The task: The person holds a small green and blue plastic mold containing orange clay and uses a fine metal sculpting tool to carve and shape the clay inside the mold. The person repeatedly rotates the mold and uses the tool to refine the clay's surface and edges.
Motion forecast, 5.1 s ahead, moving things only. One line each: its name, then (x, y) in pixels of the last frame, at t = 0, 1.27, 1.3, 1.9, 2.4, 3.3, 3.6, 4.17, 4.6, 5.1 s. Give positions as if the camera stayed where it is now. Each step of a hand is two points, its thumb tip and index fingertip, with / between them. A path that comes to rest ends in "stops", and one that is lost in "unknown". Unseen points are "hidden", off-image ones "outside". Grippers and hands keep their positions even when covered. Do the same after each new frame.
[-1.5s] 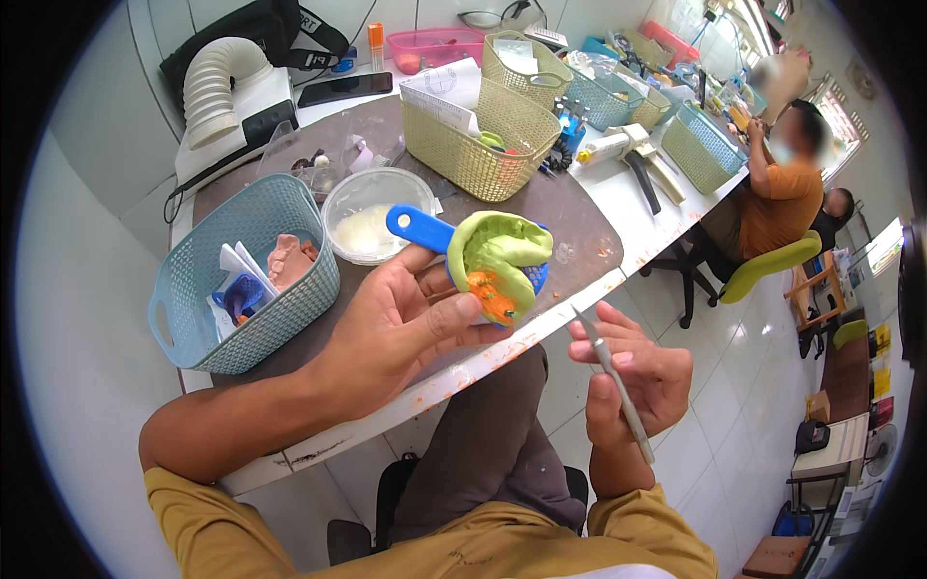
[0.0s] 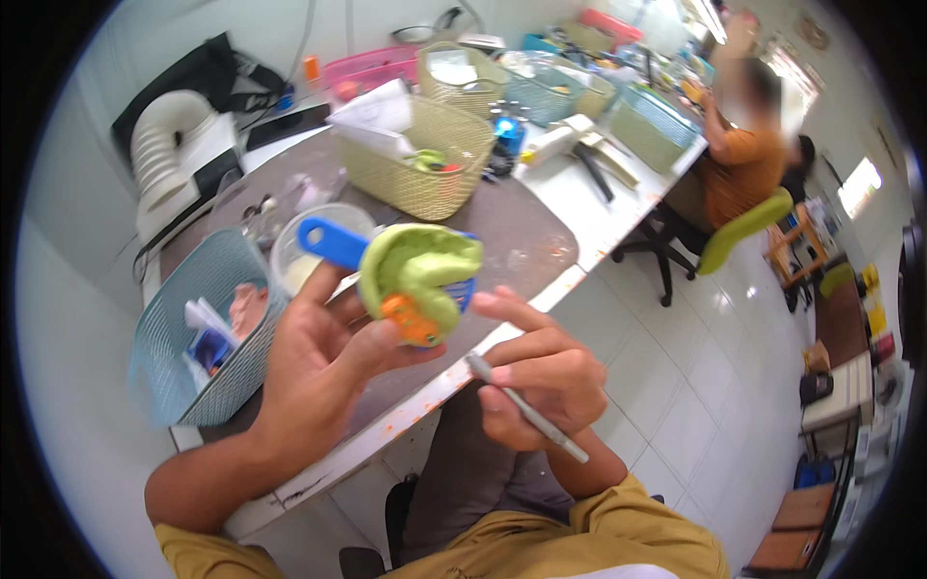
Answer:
green and blue dental impression mold with orange clay: (416, 281) (432, 283) (432, 284) (435, 285) (426, 288) (433, 304) (437, 314) (437, 310) (433, 304) (429, 300)
metal sculpting knife: (519, 401) (518, 399) (518, 399) (515, 398) (513, 398) (566, 364) (522, 363) (528, 397) (533, 389) (568, 354)
left hand: (407, 319)/(390, 241) (405, 320)/(408, 245) (405, 319)/(408, 245) (410, 325)/(406, 249) (419, 336)/(403, 257) (436, 338)/(416, 285) (434, 345)/(420, 293) (431, 337)/(425, 286) (426, 330)/(423, 285) (426, 327)/(416, 277)
right hand: (477, 377)/(500, 366) (484, 372)/(510, 375) (485, 372)/(510, 375) (482, 372)/(505, 377) (469, 369)/(493, 370) (537, 344)/(559, 338) (480, 354)/(473, 332) (507, 378)/(521, 378) (507, 371)/(522, 367) (550, 343)/(565, 339)

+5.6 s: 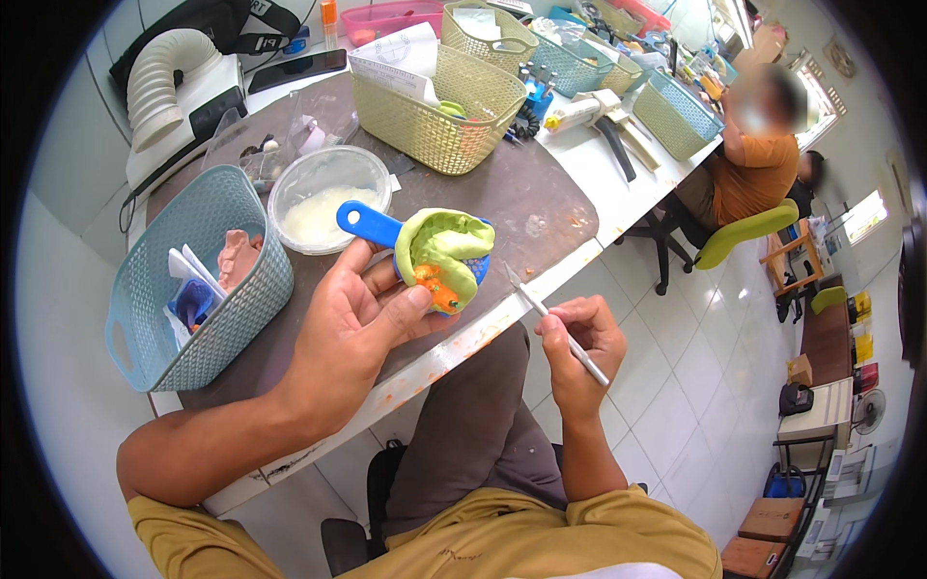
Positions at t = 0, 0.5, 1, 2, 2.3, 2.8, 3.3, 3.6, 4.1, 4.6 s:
green and blue dental impression mold with orange clay: (440, 256) (444, 256) (447, 256) (460, 264) (460, 264) (458, 265) (455, 264) (457, 267) (455, 276) (456, 275)
metal sculpting knife: (556, 327) (547, 334) (576, 362) (519, 363) (521, 363) (522, 360) (521, 359) (528, 360) (539, 376) (556, 365)
right hand: (544, 317)/(555, 315) (537, 337)/(545, 326) (562, 360)/(574, 348) (489, 343)/(506, 338) (490, 342)/(508, 338) (490, 339)/(505, 338) (497, 340)/(502, 339) (503, 340)/(509, 339) (511, 348)/(526, 348) (522, 348)/(538, 345)

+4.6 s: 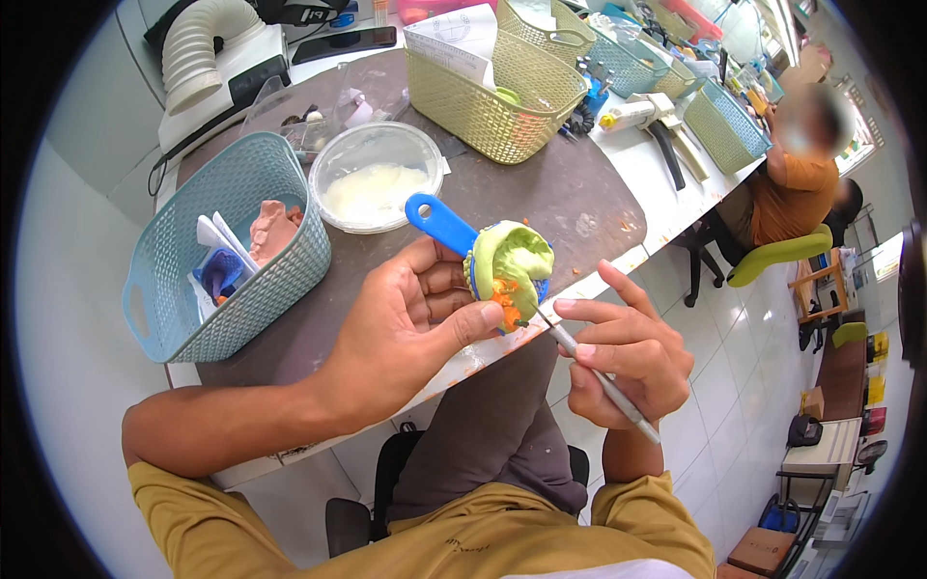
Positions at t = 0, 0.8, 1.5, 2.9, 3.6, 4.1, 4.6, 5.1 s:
green and blue dental impression mold with orange clay: (505, 269) (507, 268) (504, 270) (500, 268) (508, 262) (498, 242) (522, 245) (500, 337)
metal sculpting knife: (597, 373) (581, 364) (588, 364) (590, 365) (610, 353) (588, 337) (696, 354) (673, 389)
left hand: (504, 310)/(496, 252) (504, 311)/(494, 252) (501, 302)/(499, 264) (499, 297)/(495, 258) (488, 284)/(494, 247) (484, 273)/(487, 218) (514, 301)/(488, 191) (465, 385)/(433, 289)
right hand: (563, 351)/(582, 351) (550, 337)/(567, 335) (564, 345)/(578, 342) (565, 342)/(578, 342) (583, 327)/(610, 318) (572, 321)/(581, 318) (670, 363)/(666, 333) (588, 428)/(651, 360)

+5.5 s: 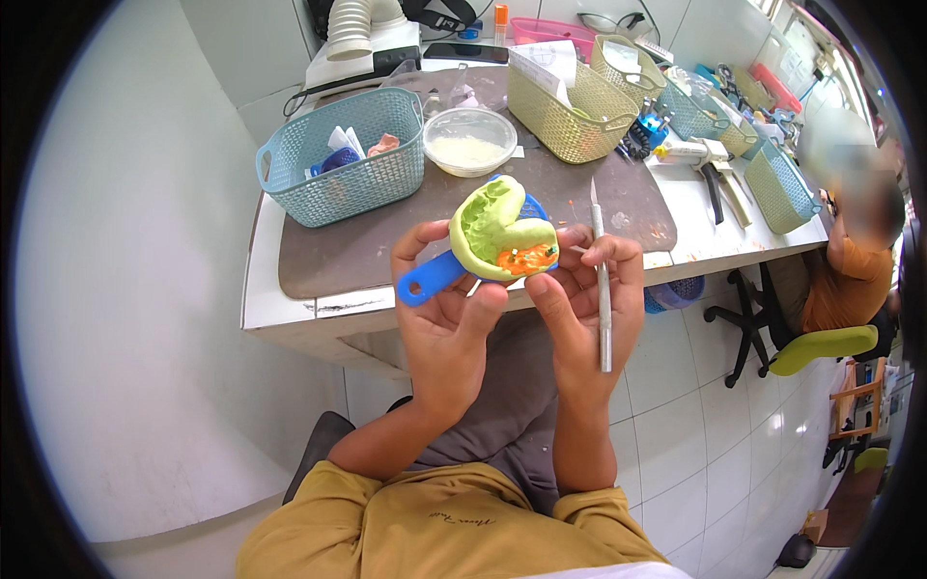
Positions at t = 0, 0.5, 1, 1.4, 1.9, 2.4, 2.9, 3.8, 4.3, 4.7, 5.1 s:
green and blue dental impression mold with orange clay: (498, 233) (486, 270) (459, 256) (454, 241) (448, 243) (446, 247) (444, 249) (447, 252) stops
metal sculpting knife: (603, 275) (584, 249) (566, 310) (532, 297) (518, 303) (516, 304) (515, 300) (526, 316) (533, 327) (537, 332) (545, 333)
left hand: (491, 289)/(442, 223) (513, 311)/(466, 255) (502, 287)/(447, 224) (485, 278)/(427, 206) (492, 285)/(423, 210) (489, 290)/(418, 215) (483, 295)/(413, 220) stops
right hand: (531, 282)/(585, 252) (542, 261)/(560, 235) (533, 302)/(555, 261) (512, 287)/(535, 267) (494, 285)/(518, 275) (493, 289)/(518, 277) (486, 288)/(508, 269) (509, 305)/(524, 297) (515, 309)/(528, 306) (520, 315)/(536, 314) (527, 313)/(542, 309)

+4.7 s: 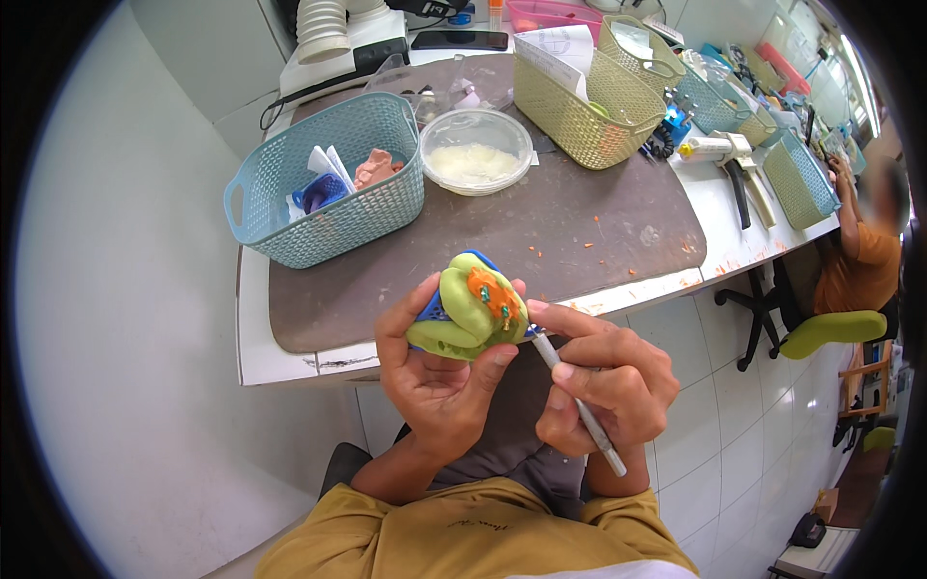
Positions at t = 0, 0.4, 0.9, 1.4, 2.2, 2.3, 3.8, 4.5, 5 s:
green and blue dental impression mold with orange clay: (469, 307) (469, 306) (473, 305) (468, 304) (447, 302) (446, 303) (464, 328) stops
metal sculpting knife: (571, 392) (580, 396) (575, 388) (574, 381) (584, 330) (587, 336) (554, 427) stops
left hand: (516, 356)/(425, 273) (517, 355)/(426, 271) (518, 357)/(433, 267) (510, 356)/(431, 260) (487, 346)/(418, 254) (483, 344)/(414, 254) (488, 368)/(437, 320) unknown
right hand: (551, 370)/(570, 375) (559, 370)/(578, 373) (552, 364)/(571, 361) (555, 358)/(572, 353) (568, 317)/(577, 306) (571, 320)/(579, 310) (519, 382)/(547, 391) stops

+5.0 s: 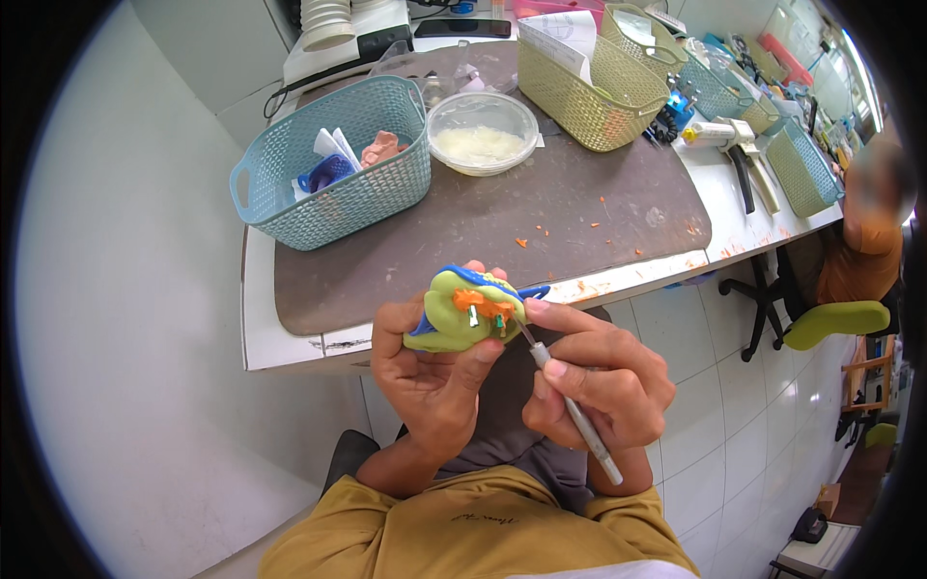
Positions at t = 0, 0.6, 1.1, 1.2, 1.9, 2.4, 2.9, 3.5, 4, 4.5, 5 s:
green and blue dental impression mold with orange clay: (466, 308) (473, 317) (482, 327) (484, 326) (476, 308) (481, 306) (476, 300) (475, 302) (474, 305) (477, 307) (478, 314)
metal sculpting knife: (568, 400) (574, 408) (585, 416) (595, 419) (598, 407) (607, 392) (615, 346) (573, 409) (582, 407) (590, 410) (614, 401)
left hand: (493, 349)/(435, 303) (501, 350)/(435, 315) (514, 353)/(454, 327) (514, 352)/(453, 324) (505, 348)/(439, 296) (500, 344)/(453, 285) (485, 336)/(454, 259) (495, 342)/(451, 291) (493, 349)/(453, 273) (497, 347)/(460, 271) (483, 336)/(461, 253)
right hand: (530, 358)/(556, 367) (538, 366)/(563, 377) (547, 371)/(579, 382) (551, 371)/(584, 382) (556, 361)/(584, 368) (564, 354)/(602, 349) (588, 311)/(600, 321) (530, 377)/(568, 371) (548, 373)/(580, 364) (556, 375)/(580, 369) (568, 371)/(605, 350)

